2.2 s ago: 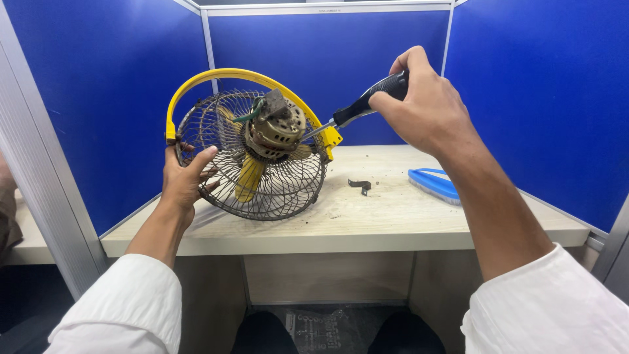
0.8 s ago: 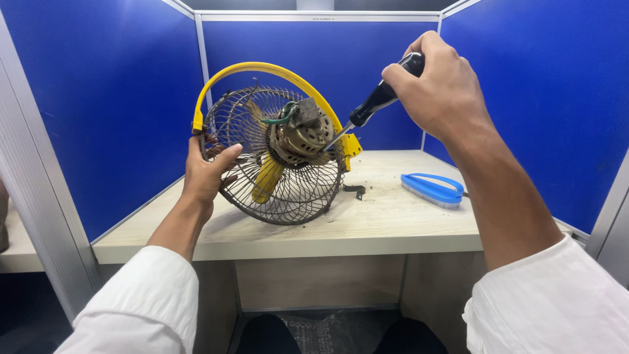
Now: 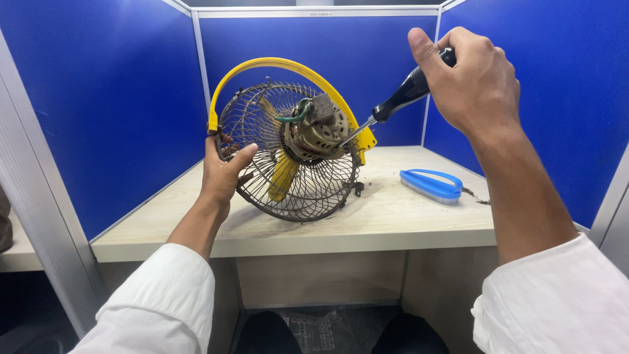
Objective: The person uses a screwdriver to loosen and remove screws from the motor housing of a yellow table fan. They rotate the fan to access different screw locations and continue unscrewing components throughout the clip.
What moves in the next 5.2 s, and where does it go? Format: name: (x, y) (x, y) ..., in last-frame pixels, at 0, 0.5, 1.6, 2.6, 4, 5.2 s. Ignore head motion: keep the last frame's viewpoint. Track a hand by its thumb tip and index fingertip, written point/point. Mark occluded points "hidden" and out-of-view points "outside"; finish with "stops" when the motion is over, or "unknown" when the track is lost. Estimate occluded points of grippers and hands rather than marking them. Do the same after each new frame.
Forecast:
right hand: (416, 51)/(438, 65) (423, 55)/(443, 75) (426, 84)/(444, 52) (420, 56)/(439, 70) (413, 66)/(426, 39) (404, 57)/(435, 49)

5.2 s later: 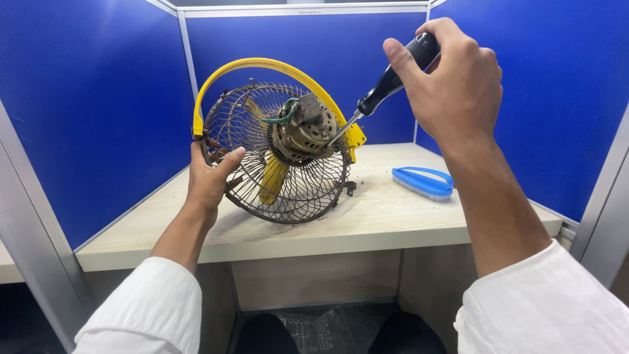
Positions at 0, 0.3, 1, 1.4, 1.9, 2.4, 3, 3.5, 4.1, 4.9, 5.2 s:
black-handled screwdriver: (378, 94) (379, 94) (381, 97) (385, 101) (388, 101) (391, 103) (390, 107) (431, 74) (392, 107) (367, 97) (346, 103)
right hand: (390, 52)/(421, 42) (401, 67)/(416, 39) (402, 58)/(420, 51) (409, 67)/(428, 60) (414, 74)/(431, 71) (417, 78)/(434, 57) (413, 77)/(424, 64) (473, 41)/(488, 26) (423, 74)/(433, 65) (391, 66)/(402, 55) (361, 99)/(368, 83)

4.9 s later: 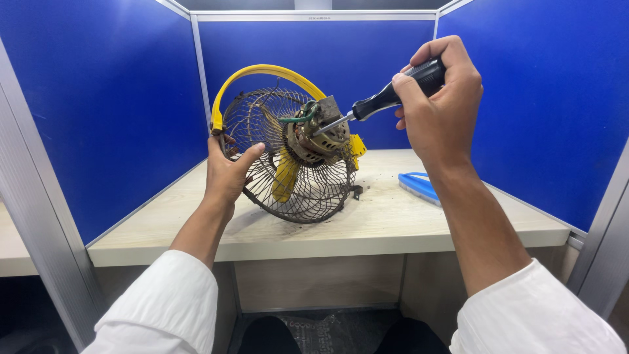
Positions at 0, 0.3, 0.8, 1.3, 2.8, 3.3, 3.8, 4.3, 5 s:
black-handled screwdriver: (377, 102) (358, 108) (373, 94) (371, 90) (371, 87) (349, 74) (345, 142) (388, 93) (385, 95)
right hand: (403, 73)/(413, 62) (373, 104)/(381, 89) (400, 47)/(409, 54) (391, 39)/(422, 60) outside/(421, 36) outside/(376, 19) (402, 51)/(381, 90) outside/(453, 31) (475, 7)/(441, 49)

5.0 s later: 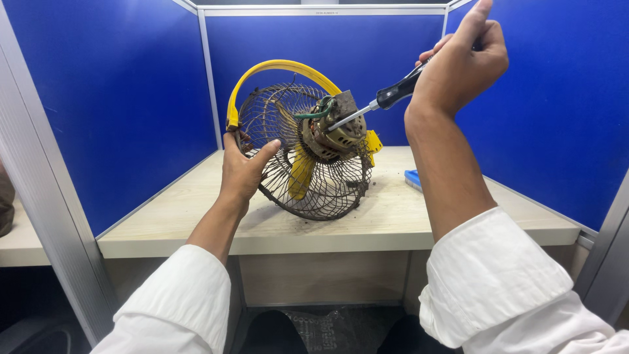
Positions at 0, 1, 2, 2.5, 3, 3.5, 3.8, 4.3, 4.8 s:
black-handled screwdriver: (395, 92) (394, 90) (386, 83) (387, 82) (385, 77) (390, 86) (373, 76) (382, 81) (370, 78)
left hand: (278, 145)/(247, 129) (282, 144)/(251, 131) (281, 146)/(249, 132) (283, 148)/(245, 131) (280, 146)/(243, 129) (277, 146)/(241, 133) (273, 146)/(235, 133) (280, 149)/(243, 135) (280, 150)/(245, 135)
right hand: (490, 2)/(454, 45) outside/(451, 33) outside/(440, 20) outside/(440, 20) outside/(427, 18) (423, 35)/(427, 53) (395, 23)/(415, 35) outside/(435, 16) outside/(395, 27)

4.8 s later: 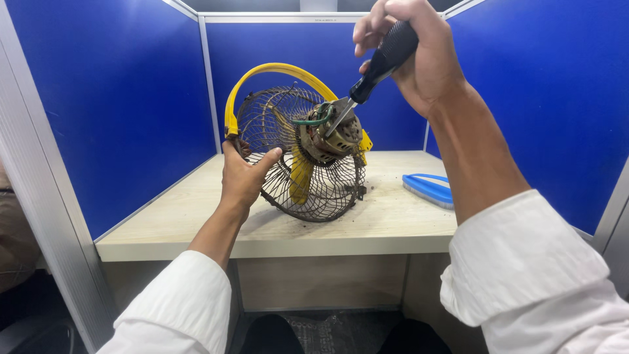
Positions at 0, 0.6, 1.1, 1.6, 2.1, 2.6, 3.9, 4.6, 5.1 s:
black-handled screwdriver: (368, 83) (385, 93) (402, 106) (391, 106) (398, 103) (395, 106) (394, 105) (396, 112) (397, 110)
right hand: outside/(392, 33) (428, 29)/(406, 61) (498, 43)/(452, 74) (463, 49)/(444, 84) (438, 54)/(450, 95) (422, 104)/(421, 83) (425, 78)/(441, 71) (431, 90)/(448, 75) (429, 81)/(443, 74)

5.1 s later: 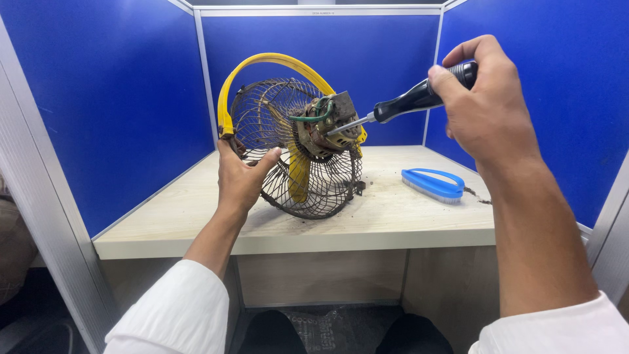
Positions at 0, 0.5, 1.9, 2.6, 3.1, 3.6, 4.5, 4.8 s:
yellow table fan with wire cage: (293, 142) (292, 142) (294, 145) (275, 161) (295, 175) stops
black-handled screwdriver: (400, 104) (398, 97) (400, 100) (345, 99) (348, 113) (384, 141) (416, 189) (421, 191)
left hand: (279, 151)/(241, 134) (279, 151)/(239, 133) (286, 147)/(240, 137) (252, 155)/(215, 163) (253, 166)/(255, 185) (241, 163)/(209, 165) (288, 158)/(273, 156) (288, 156)/(272, 155)
right hand: (433, 74)/(447, 67) (430, 88)/(451, 55) (434, 75)/(447, 68) (363, 73)/(382, 64) (367, 90)/(382, 87) (429, 128)/(428, 136) (461, 177)/(454, 189) (463, 175)/(458, 190)

